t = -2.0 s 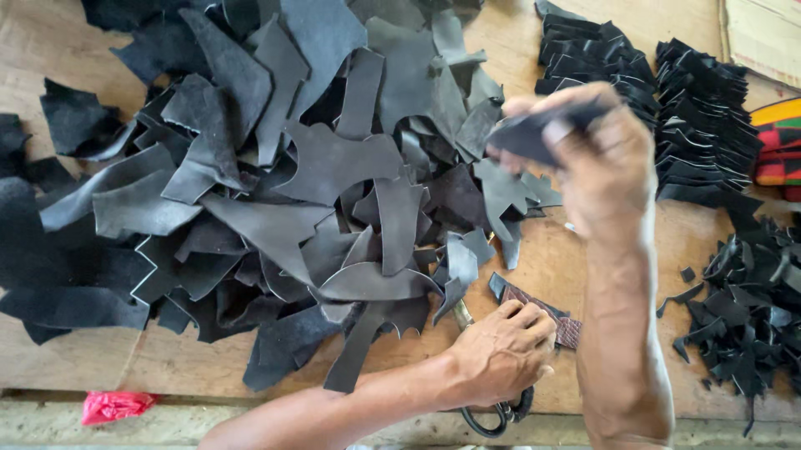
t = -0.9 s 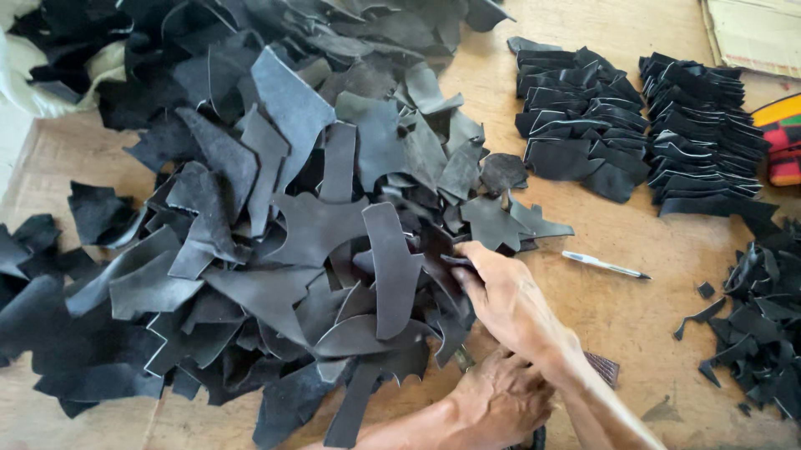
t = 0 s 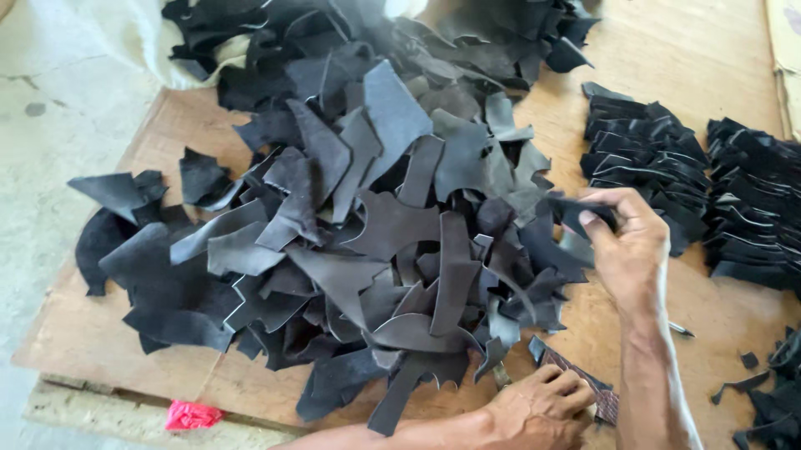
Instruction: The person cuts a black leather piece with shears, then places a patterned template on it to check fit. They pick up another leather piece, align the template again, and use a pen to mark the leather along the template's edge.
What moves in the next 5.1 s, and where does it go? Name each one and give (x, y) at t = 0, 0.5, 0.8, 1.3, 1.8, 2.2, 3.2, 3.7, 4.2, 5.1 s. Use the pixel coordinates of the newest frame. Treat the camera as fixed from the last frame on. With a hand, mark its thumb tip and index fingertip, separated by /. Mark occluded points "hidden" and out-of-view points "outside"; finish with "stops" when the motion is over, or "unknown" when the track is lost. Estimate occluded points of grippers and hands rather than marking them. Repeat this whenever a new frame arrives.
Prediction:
rounded black leather piece: (579, 217) (555, 209) (604, 205) (652, 343) (536, 363) (548, 351) (639, 425) (634, 410) (626, 398) (580, 414)
reddish-brown patterned template: (583, 382) (583, 382) (583, 382) (583, 382) (583, 382) (583, 382) (659, 399) (650, 399) (650, 403) (666, 403)
left hand: (573, 444)/(578, 417) (572, 447)/(574, 416) (570, 440)/(582, 411) (555, 448)/(565, 398) outside/(551, 414) outside/(558, 407) (537, 398)/(564, 368) (524, 386)/(558, 374) (525, 386)/(555, 378) (538, 398)/(568, 372)
right hand: (576, 212)/(582, 194) (573, 210)/(571, 197) (599, 215)/(618, 182) (635, 327)/(650, 313) (537, 360)/(523, 337) (557, 353)/(549, 332) (659, 420)/(672, 405) (658, 427)/(666, 414) (651, 410)/(667, 403) (607, 415)/(614, 400)

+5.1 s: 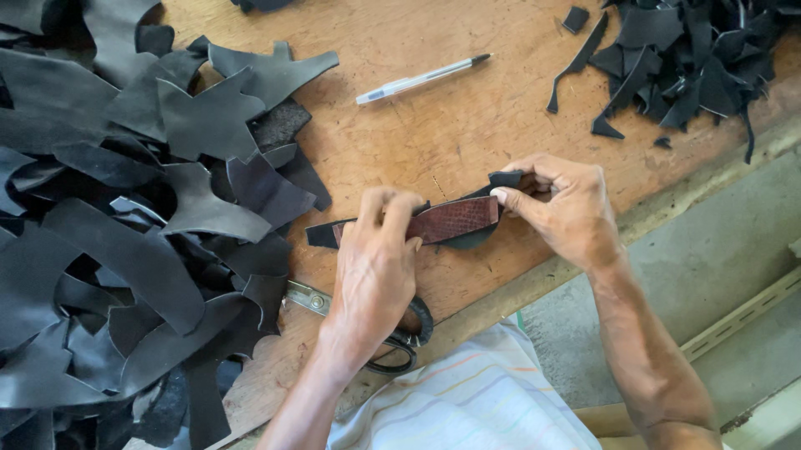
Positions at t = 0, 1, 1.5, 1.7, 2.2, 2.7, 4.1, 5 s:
left hand: (413, 245)/(417, 202) (411, 277)/(431, 230) (414, 277)/(430, 228) (414, 276)/(428, 224) (414, 275)/(427, 225) (410, 276)/(426, 223) (413, 233)/(413, 211) (432, 301)/(431, 247)
right hand: (499, 192)/(500, 172) (509, 211)/(532, 148) (486, 264)/(464, 205) (482, 266)/(467, 205) (472, 266)/(462, 205) (510, 216)/(499, 186) (474, 224)/(486, 194) (508, 210)/(499, 181)

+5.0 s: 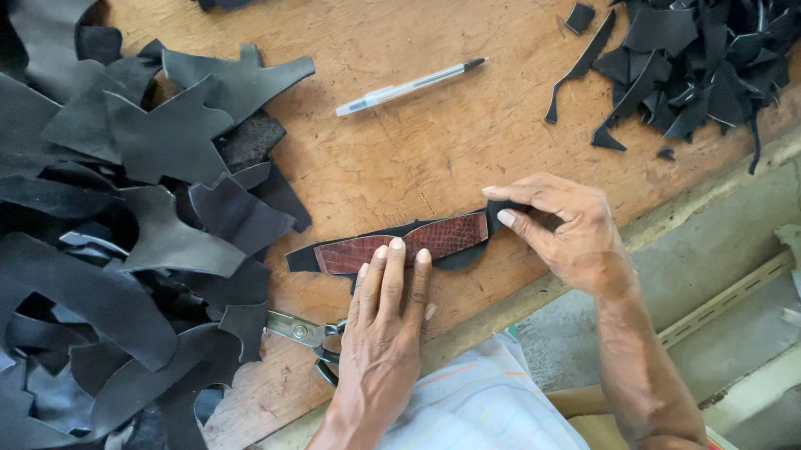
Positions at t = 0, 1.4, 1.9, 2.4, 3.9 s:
rounded black leather piece: (466, 235) (470, 229) (470, 217) stops
reddish-brown patterned template: (403, 244) (400, 244) (408, 241) (415, 243) (419, 238)
left hand: (422, 309)/(420, 254) (441, 305)/(432, 250) (445, 298)/(432, 243) (326, 274)/(337, 250) (434, 314)/(429, 254)
right hand: (500, 216)/(491, 186) (502, 205)/(500, 178) (467, 265)/(437, 237) (449, 255)/(426, 234) (443, 255)/(417, 229)

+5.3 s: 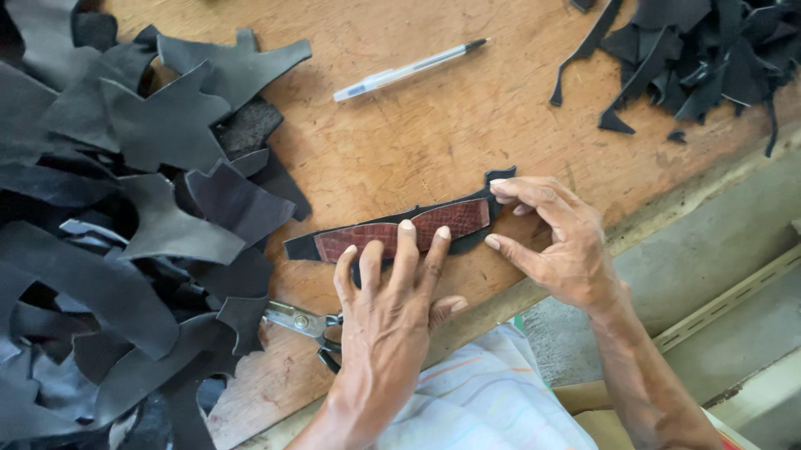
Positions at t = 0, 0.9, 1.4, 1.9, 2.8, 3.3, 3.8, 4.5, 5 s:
rounded black leather piece: (472, 217) (412, 259) stops
clear ballpoint pen: (411, 70) (423, 63) (367, 185) (352, 213) (367, 183) (489, 168) (475, 181) (426, 184) (391, 182)
left hand: (462, 300)/(442, 233) (491, 278)/(462, 213) (505, 263)/(477, 207) (505, 264)/(502, 218) (496, 264)/(492, 208) (502, 271)/(471, 207) (502, 272)/(470, 207) (503, 273)/(468, 216) (506, 275)/(487, 216)
right hand: (494, 237)/(500, 183) (474, 62)/(455, 37) (367, 218)/(361, 203) (363, 226)/(358, 213) (369, 203)/(360, 191) (463, 188)/(467, 175) (451, 193)/(445, 185) (409, 193)/(403, 190) (380, 204)/(377, 198)

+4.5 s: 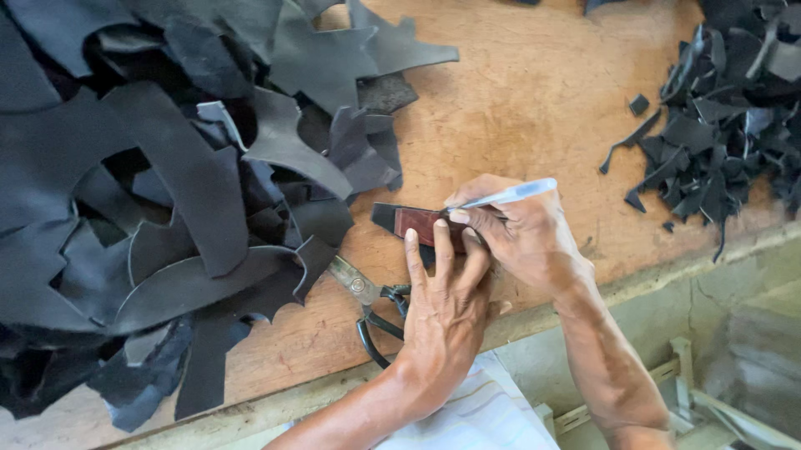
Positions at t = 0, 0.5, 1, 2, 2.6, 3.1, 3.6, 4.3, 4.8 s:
clear ballpoint pen: (501, 196) (465, 186) (516, 200) (460, 189) (451, 186) (537, 213) (533, 221) (528, 222) (561, 220)
left hand: (497, 307)/(481, 247) (499, 308)/(499, 252) (503, 304)/(495, 238) (504, 305)/(503, 247) (493, 305)/(496, 249) (498, 304)/(493, 240) (494, 305)/(494, 243) (488, 304)/(487, 243) (484, 305)/(485, 243)
right hand: (455, 206)/(452, 201) (424, 208)/(422, 202) (475, 219)/(470, 207) (417, 211)/(415, 197) (416, 209)/(411, 194) (491, 225)/(488, 212) (494, 231)/(495, 219) (493, 228)/(492, 219) (511, 227)/(512, 213)

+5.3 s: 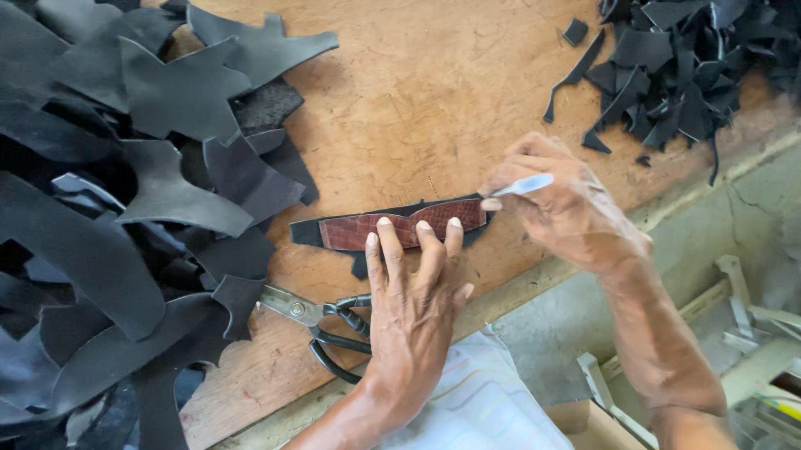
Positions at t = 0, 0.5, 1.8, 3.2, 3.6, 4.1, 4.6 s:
clear ballpoint pen: (516, 188) (509, 186) (520, 189) (543, 197) (535, 209) (491, 226) (511, 226)
left hand: (465, 287)/(453, 225) (467, 287)/(455, 222) (459, 284)/(453, 222) (417, 251)/(451, 209) (408, 236)/(446, 213) (406, 237)/(448, 212) (406, 227)/(443, 220)
right hand: (488, 208)/(491, 193) (475, 202)/(473, 189) (482, 205)/(490, 192) (488, 213)/(490, 199) (484, 223)/(486, 209) (447, 241)/(453, 224) (449, 239)/(455, 229)

